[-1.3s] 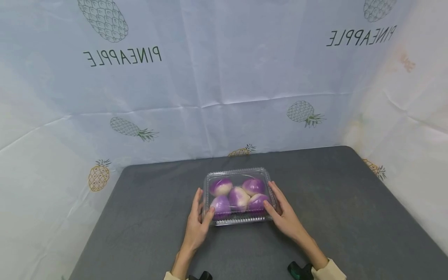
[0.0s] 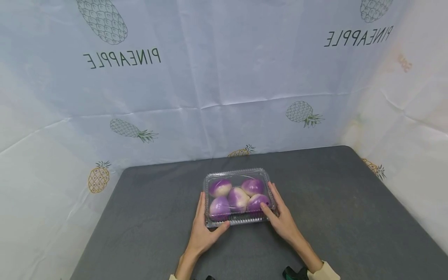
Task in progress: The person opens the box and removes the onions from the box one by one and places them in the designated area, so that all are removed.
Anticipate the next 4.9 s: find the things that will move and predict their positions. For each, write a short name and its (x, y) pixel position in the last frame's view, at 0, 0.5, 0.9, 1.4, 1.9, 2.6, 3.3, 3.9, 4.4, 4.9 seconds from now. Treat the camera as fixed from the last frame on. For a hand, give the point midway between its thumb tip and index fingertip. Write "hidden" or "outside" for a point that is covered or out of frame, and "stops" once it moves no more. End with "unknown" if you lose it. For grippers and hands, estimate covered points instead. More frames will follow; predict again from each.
left hand: (215, 209) (215, 210) (216, 212) (216, 211) (216, 210) (212, 208) (206, 206) (206, 206) (205, 207) (204, 211)
right hand: (265, 195) (262, 204) (262, 205) (261, 204) (261, 203) (263, 201) (264, 200) (268, 199) (268, 202) (266, 213)

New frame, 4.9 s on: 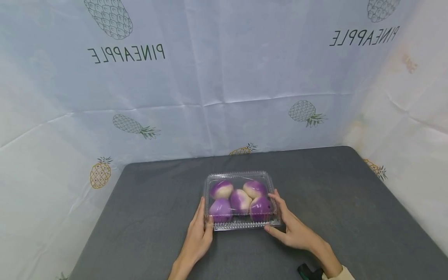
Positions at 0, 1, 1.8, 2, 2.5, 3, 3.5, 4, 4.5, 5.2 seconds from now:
left hand: (206, 208) (208, 217) (212, 217) (212, 218) (213, 220) (213, 222) (214, 223) stops
right hand: (268, 212) (268, 222) (269, 207) (269, 200) (275, 181) (278, 166) (276, 159) (273, 163) (270, 167) (270, 173)

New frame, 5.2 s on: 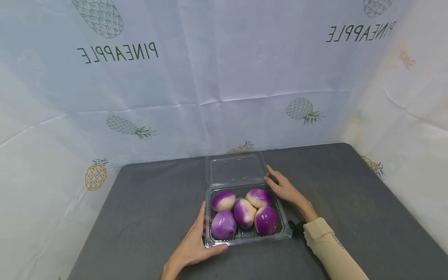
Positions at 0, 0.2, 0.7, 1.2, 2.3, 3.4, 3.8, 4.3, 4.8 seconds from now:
right hand: (267, 172) (267, 173) (267, 172) (271, 174) (266, 214) (262, 222) stops

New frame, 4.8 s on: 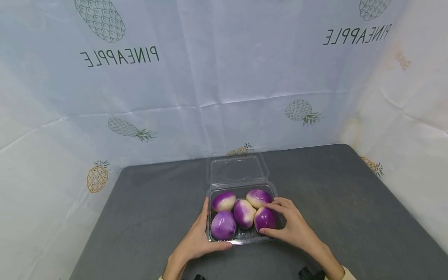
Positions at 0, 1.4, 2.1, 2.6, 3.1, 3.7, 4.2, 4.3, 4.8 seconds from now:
purple and white onion: (265, 220) (265, 205) (273, 197) (289, 185) (297, 178) stops
right hand: (263, 222) (261, 208) (269, 201) (288, 187) (296, 180) stops

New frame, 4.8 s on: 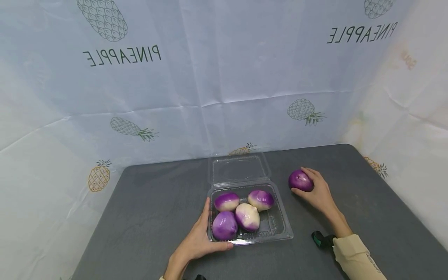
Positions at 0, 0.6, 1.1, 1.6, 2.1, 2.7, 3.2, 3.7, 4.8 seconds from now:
right hand: (300, 181) (302, 179) (287, 182) (268, 193) (265, 195) (264, 196) (261, 201) stops

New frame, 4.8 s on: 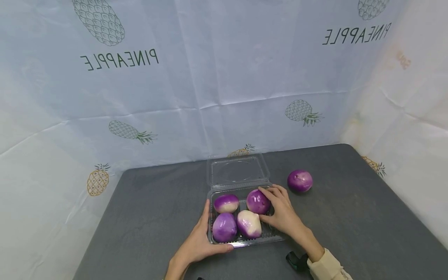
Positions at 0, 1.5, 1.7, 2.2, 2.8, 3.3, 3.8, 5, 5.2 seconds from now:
purple and white onion: (258, 201) (266, 195) (267, 195) (272, 194) (279, 191) (290, 187) (304, 183) (327, 175) (330, 174)
right hand: (260, 205) (265, 198) (266, 198) (271, 197) (279, 195) (291, 190) (305, 186) (330, 176) (332, 175)

